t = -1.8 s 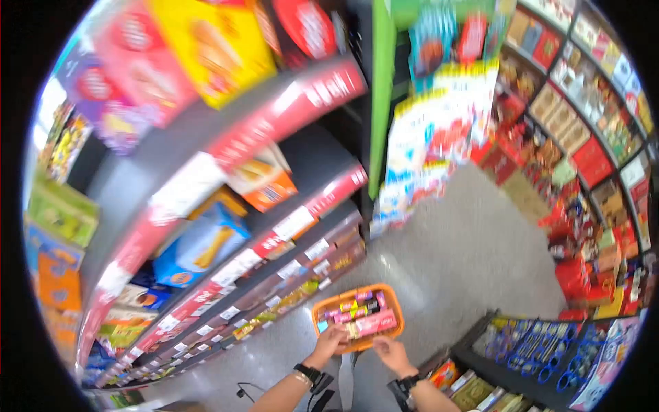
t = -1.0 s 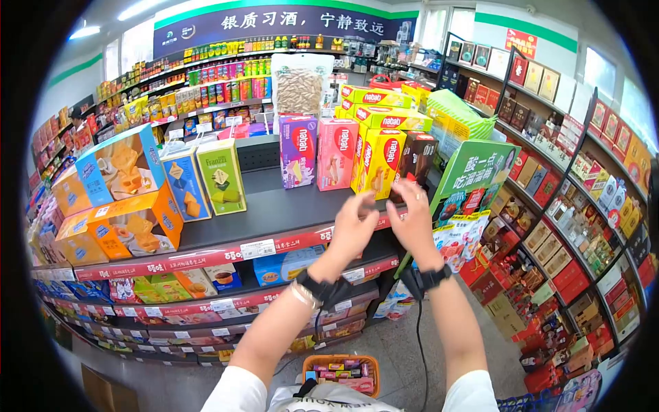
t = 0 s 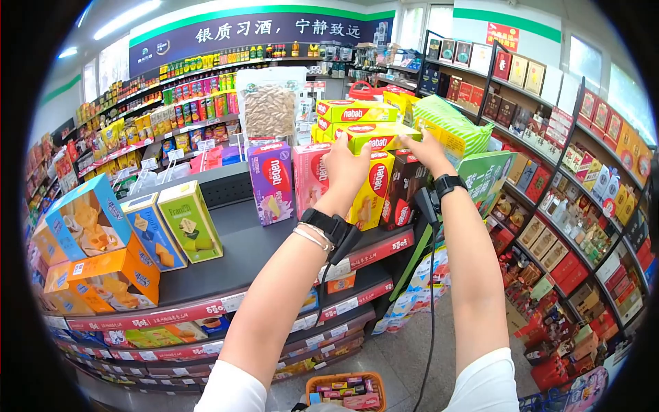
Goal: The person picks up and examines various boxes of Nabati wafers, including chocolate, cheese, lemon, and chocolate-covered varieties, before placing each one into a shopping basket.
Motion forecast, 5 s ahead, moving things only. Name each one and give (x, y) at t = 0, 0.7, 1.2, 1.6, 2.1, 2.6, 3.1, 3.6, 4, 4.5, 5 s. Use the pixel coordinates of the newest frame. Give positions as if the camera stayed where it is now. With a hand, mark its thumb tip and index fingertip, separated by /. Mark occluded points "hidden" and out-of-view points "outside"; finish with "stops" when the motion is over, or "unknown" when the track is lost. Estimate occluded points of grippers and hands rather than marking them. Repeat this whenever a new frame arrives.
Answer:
lime-green Nabati lemon wafer box: (381, 139) (381, 138) (376, 122) (376, 243) (353, 346) (356, 355) (359, 353) (355, 366) (347, 373) (352, 381) (354, 382)
left hand: (367, 146)/(341, 133) (359, 141)/(338, 126) (343, 124)/(329, 121) (299, 275)/(282, 255) (312, 358)/(303, 330) (314, 353)/(307, 327) (336, 385)/(342, 341) (310, 382)/(318, 355) (293, 363)/(305, 357) (299, 389)/(307, 359) (309, 391)/(310, 362)
right hand: (400, 136)/(416, 132) (415, 145)/(427, 130) (423, 133)/(438, 117) (441, 275)/(470, 246) (411, 349)/(415, 325) (403, 369)/(415, 338) (352, 400)/(349, 393) (401, 363)/(418, 336) (383, 384)/(405, 343) (387, 394)/(411, 350) (389, 396)/(412, 354)

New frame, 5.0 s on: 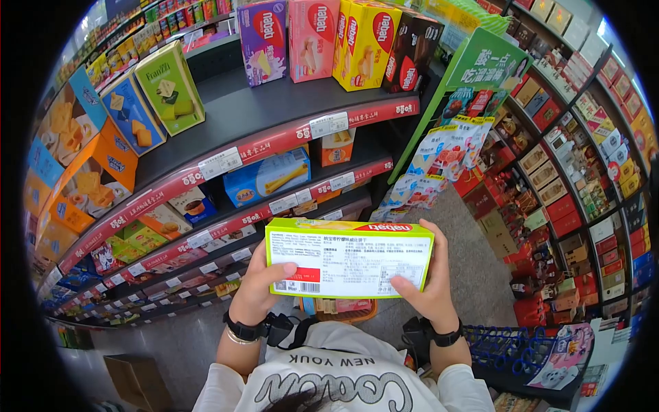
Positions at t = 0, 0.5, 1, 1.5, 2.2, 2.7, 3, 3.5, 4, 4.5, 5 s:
lime-green Nabati lemon wafer box: (349, 260) (361, 280) (361, 292) (358, 310) (342, 293) (345, 286) (345, 286) (344, 288) (346, 293) (347, 292) (344, 282)
left hand: (292, 267)/(296, 229) (311, 297)/(308, 260) (320, 294)/(322, 277) (344, 288)/(341, 284) (336, 285)/(333, 283) (329, 289)/(327, 286) (307, 288)/(293, 284) (297, 286)/(296, 287) (287, 292)/(284, 293) (283, 296)/(280, 293) (281, 294)/(278, 291)
right hand: (393, 278)/(422, 222) (408, 294)/(430, 237) (406, 309)/(425, 261) (389, 313)/(389, 298) (358, 295)/(364, 292) (364, 292)/(367, 286) (374, 293)/(378, 292) (374, 295)/(376, 295) (385, 299)/(388, 300) (392, 300)/(396, 303) (389, 287)/(395, 287)

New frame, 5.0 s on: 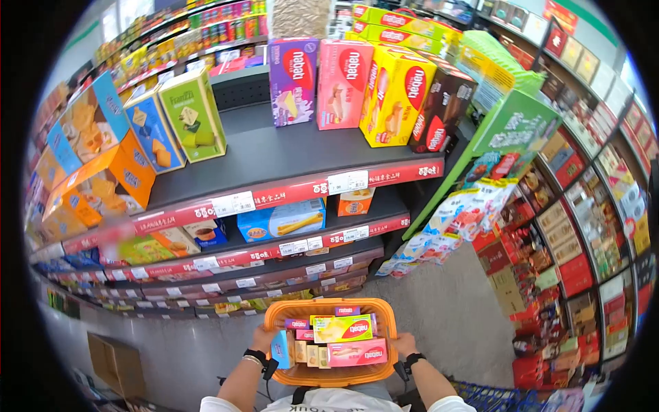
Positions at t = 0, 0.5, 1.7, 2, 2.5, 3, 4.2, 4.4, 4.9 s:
lime-green Nabati lemon wafer box: (343, 329) (348, 330) (310, 328) stops
orange shopping basket: (331, 342) (340, 344) (309, 335) stops
dark brown Nabati chocolate wafer box: (441, 110) (441, 110) (441, 110) (441, 110) (441, 110) (441, 110) (437, 115) (437, 120) (419, 127)
left hand: (278, 329)/(275, 325) (283, 342)/(279, 342) (276, 334)/(266, 334) (277, 340)/(261, 337) (307, 363)/(301, 360) (328, 315)/(323, 311) (465, 103)/(469, 81) (471, 112)/(467, 91) (499, 103)/(464, 67)
right hand: (386, 340)/(393, 341) (390, 331)/(392, 329) (340, 330)/(341, 330) (336, 332)/(342, 329) (347, 332)/(346, 327) (399, 278)/(392, 275) (490, 144)/(495, 129) (488, 147)/(493, 131) (475, 165)/(486, 130)

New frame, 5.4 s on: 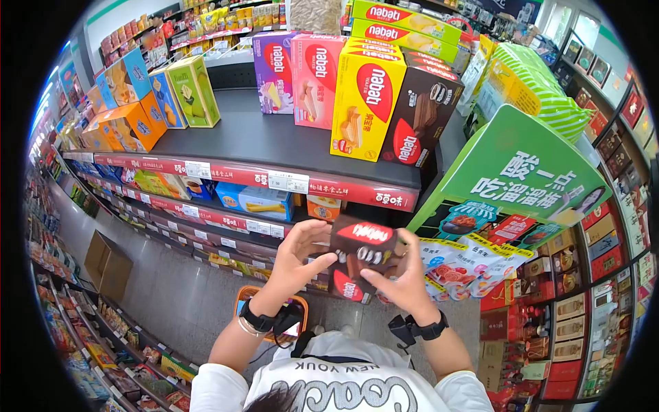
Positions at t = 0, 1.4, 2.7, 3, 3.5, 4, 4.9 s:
dark brown Nabati chocolate wafer box: (362, 260) (356, 267) (335, 257) (329, 269) (319, 287) (299, 315) (258, 333)
left hand: (335, 259)/(324, 223) (311, 289)/(316, 243) (292, 273)/(291, 232) (279, 265)/(284, 247) (272, 284)/(275, 270) (258, 313)/(270, 310) (239, 333)/(239, 332)
right hand: (365, 275)/(391, 230) (407, 274)/(407, 237) (373, 264)/(383, 224) (377, 265)/(384, 236) (358, 290)/(358, 259) (320, 325)/(306, 323) (264, 328)/(272, 325)

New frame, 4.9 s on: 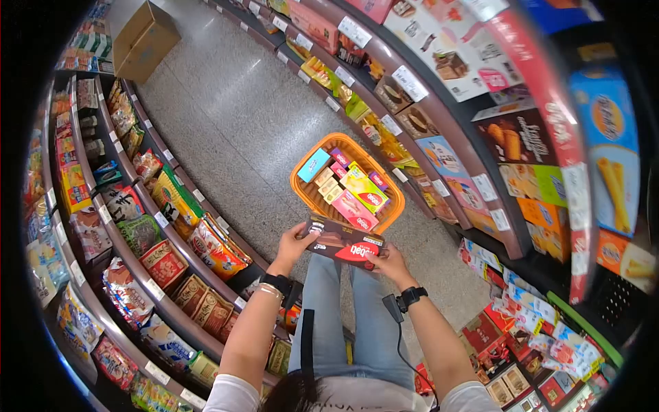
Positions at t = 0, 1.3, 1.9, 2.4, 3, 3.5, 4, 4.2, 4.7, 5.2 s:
dark brown Nabati chocolate wafer box: (345, 243) (368, 191) stops
left hand: (317, 233)/(312, 224) (365, 208)/(359, 204) (600, 369)/(607, 357) unknown
right hand: (367, 253)/(375, 244) (410, 229)/(413, 232) unknown

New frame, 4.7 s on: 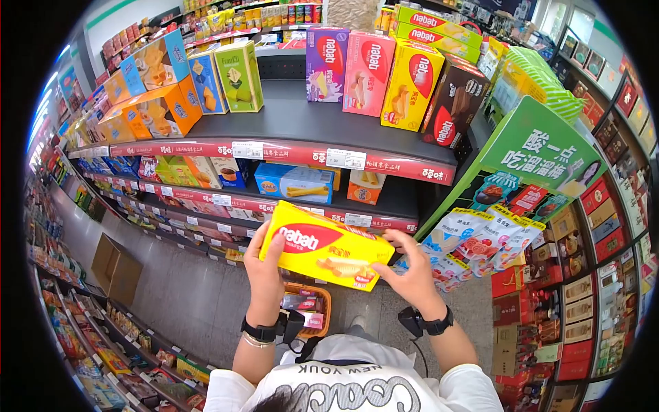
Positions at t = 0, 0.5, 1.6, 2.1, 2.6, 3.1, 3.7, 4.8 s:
yellow Nabati cheese wafer box: (327, 248) (327, 259) (349, 257) (335, 264) (310, 267) (275, 288) (289, 322) (284, 305)
left hand: (279, 234)/(277, 220) (271, 252)/(273, 241) (303, 248)/(312, 240) (297, 262)/(294, 238) (260, 262)/(263, 242) (229, 283)/(246, 284) (272, 320)/(273, 323) (281, 315)/(282, 316)
right hand: (375, 267)/(390, 232) (368, 296)/(392, 235) (334, 295)/(358, 225) (347, 287)/(338, 238) (360, 286)/(359, 238) (290, 297)/(296, 275) (300, 322)/(303, 316) (309, 307)/(312, 305)

